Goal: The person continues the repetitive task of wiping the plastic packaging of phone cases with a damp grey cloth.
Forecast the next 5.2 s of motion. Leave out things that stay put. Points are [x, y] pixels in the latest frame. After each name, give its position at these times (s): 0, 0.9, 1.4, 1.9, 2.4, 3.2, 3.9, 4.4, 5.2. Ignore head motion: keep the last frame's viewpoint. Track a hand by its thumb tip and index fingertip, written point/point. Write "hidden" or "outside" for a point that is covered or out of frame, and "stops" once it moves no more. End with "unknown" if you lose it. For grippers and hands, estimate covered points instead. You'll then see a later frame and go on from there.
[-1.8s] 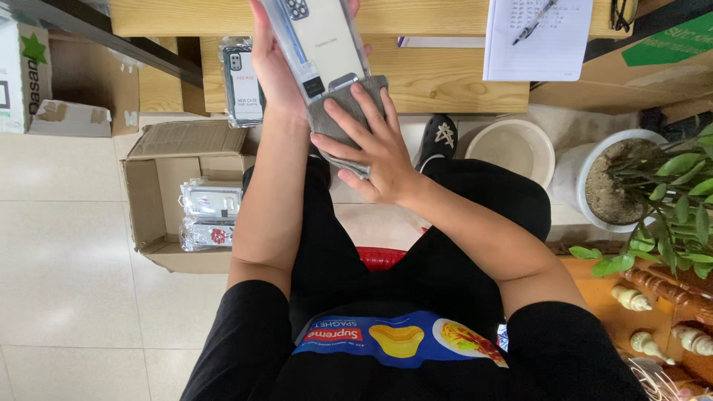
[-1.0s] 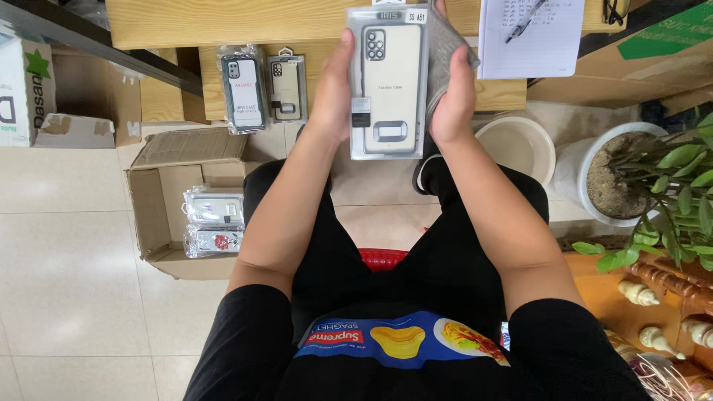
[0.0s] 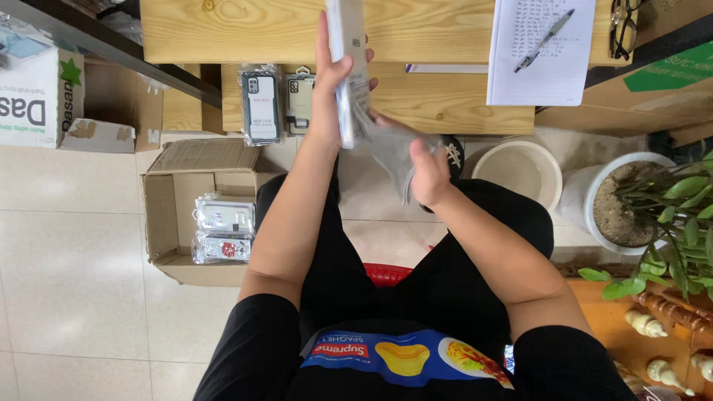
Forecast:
clear IRIS phone case package: [349, 67] [406, 120] [400, 115] [337, 78] [408, 128] [400, 120] [342, 79] [404, 126] [339, 79]
grey cloth: [392, 150] [421, 88] [405, 107] [364, 150] [439, 88] [406, 113] [413, 142] [429, 73] [420, 119]
left hand: [349, 67]/[325, 19] [396, 100]/[424, 82] [354, 79]/[416, 73] [279, 45]/[354, 26] [401, 100]/[426, 74] [351, 78]/[410, 75] [287, 43]/[351, 26] [380, 87]/[405, 48] [288, 53]/[336, 32]
right hand: [414, 145]/[380, 128] [399, 146]/[386, 87] [378, 157]/[371, 105] [351, 201]/[330, 169] [423, 151]/[405, 89] [385, 173]/[358, 126] [458, 136]/[446, 117] [422, 115]/[431, 61] [459, 107]/[433, 100]

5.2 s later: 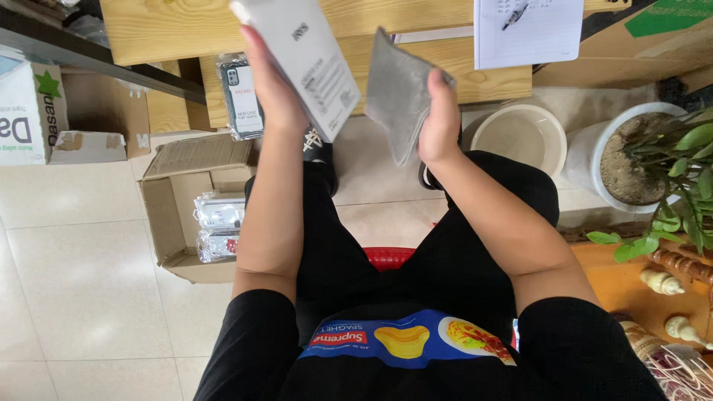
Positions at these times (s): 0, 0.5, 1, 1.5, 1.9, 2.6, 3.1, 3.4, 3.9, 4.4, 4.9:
clear IRIS phone case package: [303, 61] [383, 109] [381, 94] [400, 71] [387, 48] [339, 71] [293, 49] [334, 70] [324, 58] [282, 50] [278, 48]
grey cloth: [399, 95] [412, 53] [406, 70] [419, 68] [409, 78] [424, 58] [358, 100] [409, 59] [335, 107] [344, 105] [363, 94]
left hand: [242, 39]/[294, 9] [366, 92]/[378, 26] [383, 106]/[374, 27] [414, 134]/[367, 21] [400, 114]/[366, 14] [283, 45]/[350, 20] [222, 26]/[282, 1] [284, 27]/[348, 32] [266, 16]/[336, 7] [215, 23]/[285, 2] [211, 28]/[279, 9]
right hand: [439, 77]/[411, 73] [404, 91]/[415, 28] [399, 125]/[404, 58] [423, 95]/[397, 44] [414, 95]/[380, 81] [451, 55]/[417, 32] [369, 126]/[341, 102] [446, 70]/[399, 32] [336, 162]/[310, 119] [352, 144]/[327, 113] [375, 108]/[353, 89]

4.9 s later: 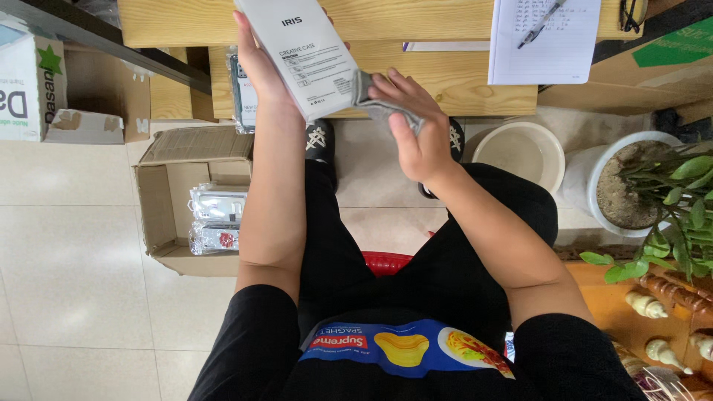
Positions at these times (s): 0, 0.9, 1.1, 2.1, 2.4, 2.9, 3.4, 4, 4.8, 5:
clear IRIS phone case package: [301, 47] [344, 67] [343, 65] [332, 62] [304, 46] [356, 75] [305, 41] [351, 71] [430, 80] [429, 92]
grey cloth: [384, 100] [421, 93] [416, 99] [419, 108] [386, 132] [428, 103] [381, 123] [428, 88] [463, 61] [472, 66]
left hand: [236, 21]/[306, 8] [282, 89]/[264, 34] [291, 100]/[257, 37] [268, 74]/[311, 24] [246, 67]/[265, 13] [301, 89]/[294, 36] [271, 78]/[218, 30] [295, 83]/[300, 17] [411, 126]/[428, 58] [435, 142]/[427, 61]
right hand: [395, 116]/[374, 94] [449, 89]/[417, 67] [448, 88]/[410, 61] [455, 85]/[419, 70] [432, 126]/[396, 106] [452, 89]/[420, 76] [430, 108]/[395, 93] [470, 75]/[428, 59] [509, 53]/[472, 25] [513, 75]/[472, 22]

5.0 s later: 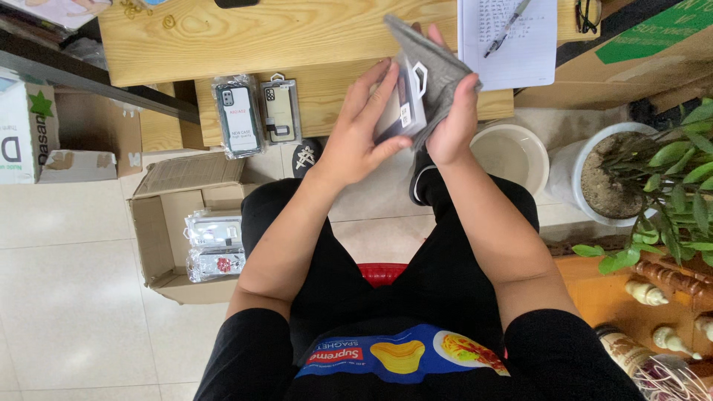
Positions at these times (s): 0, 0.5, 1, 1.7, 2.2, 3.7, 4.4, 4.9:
clear IRIS phone case package: [399, 102] [385, 103] [373, 96] [353, 84] [367, 92] [333, 70] [373, 97] [384, 128]
grey cloth: [437, 76] [440, 87] [416, 88] [403, 95] [410, 88] [401, 104] [412, 92] [424, 96]
left hand: [409, 149]/[395, 74] [415, 142]/[363, 59] [407, 125]/[356, 54] [381, 102]/[328, 42] [391, 115]/[355, 51] [366, 94]/[302, 34] [400, 125]/[357, 53] [402, 161]/[394, 90]
right hand: [474, 80]/[432, 35] [490, 72]/[436, 42] [433, 93]/[401, 58] [404, 109]/[388, 75] [424, 97]/[392, 62] [449, 94]/[427, 84] [429, 79]/[392, 51] [459, 81]/[408, 53]

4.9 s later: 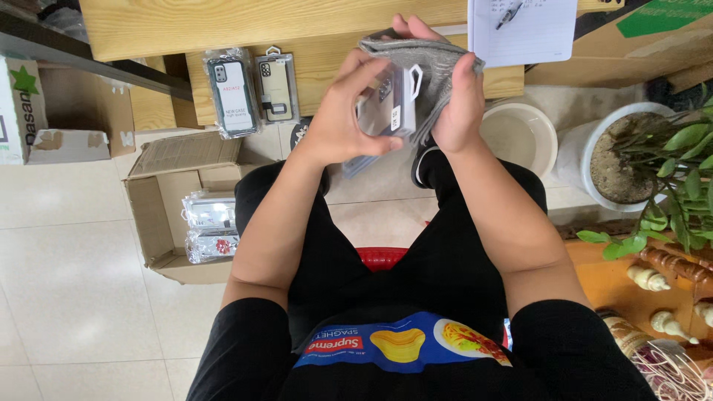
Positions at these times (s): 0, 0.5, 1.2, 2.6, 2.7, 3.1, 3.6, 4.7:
clear IRIS phone case package: [384, 111] [371, 129] [375, 88] [380, 75] [378, 74] [357, 63] [384, 70] [358, 57]
grey cloth: [429, 76] [429, 75] [455, 54] [428, 77] [426, 77] [420, 95] [443, 75] [416, 90]
left hand: [403, 148]/[396, 68] [375, 132]/[407, 77] [348, 58]/[344, 50] [396, 108]/[367, 34] [394, 106]/[361, 34] [388, 93]/[328, 21] [401, 109]/[369, 30] [382, 90]/[338, 19]
right hand: [469, 60]/[412, 26] [463, 68]/[406, 43] [423, 53]/[437, 19] [450, 72]/[415, 25] [446, 76]/[410, 32] [444, 92]/[406, 53] [501, 57]/[440, 16] [439, 79]/[396, 43]

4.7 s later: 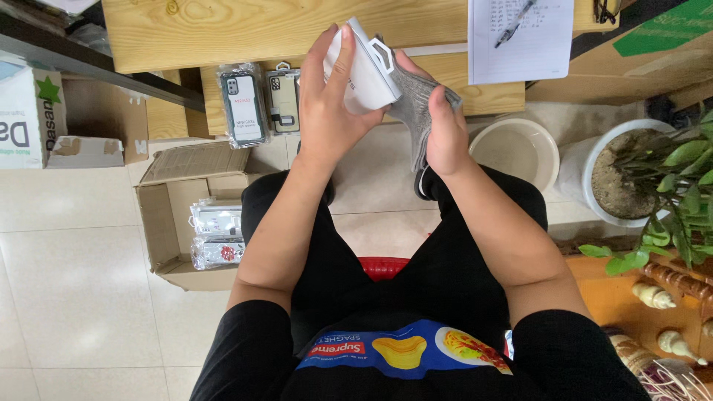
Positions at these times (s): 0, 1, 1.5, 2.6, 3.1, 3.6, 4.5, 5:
clear IRIS phone case package: [363, 72] [389, 90] [356, 66] [373, 89] [382, 123] [381, 103] [382, 104] [396, 95]
grey cloth: [417, 102] [422, 95] [406, 102] [427, 77] [433, 76] [423, 112] [425, 124] [445, 74]
left hand: [386, 104]/[345, 38] [406, 130]/[377, 54] [375, 95]/[340, 32] [395, 123]/[365, 35] [382, 147]/[403, 69] [402, 138]/[386, 50] [407, 141]/[385, 54] [414, 133]/[396, 55]
right hand: [438, 92]/[399, 59] [445, 88]/[413, 42] [424, 97]/[389, 63] [479, 57]/[433, 31] [456, 77]/[418, 52] [454, 112]/[411, 81] [456, 126]/[409, 109] [490, 52]/[433, 32]

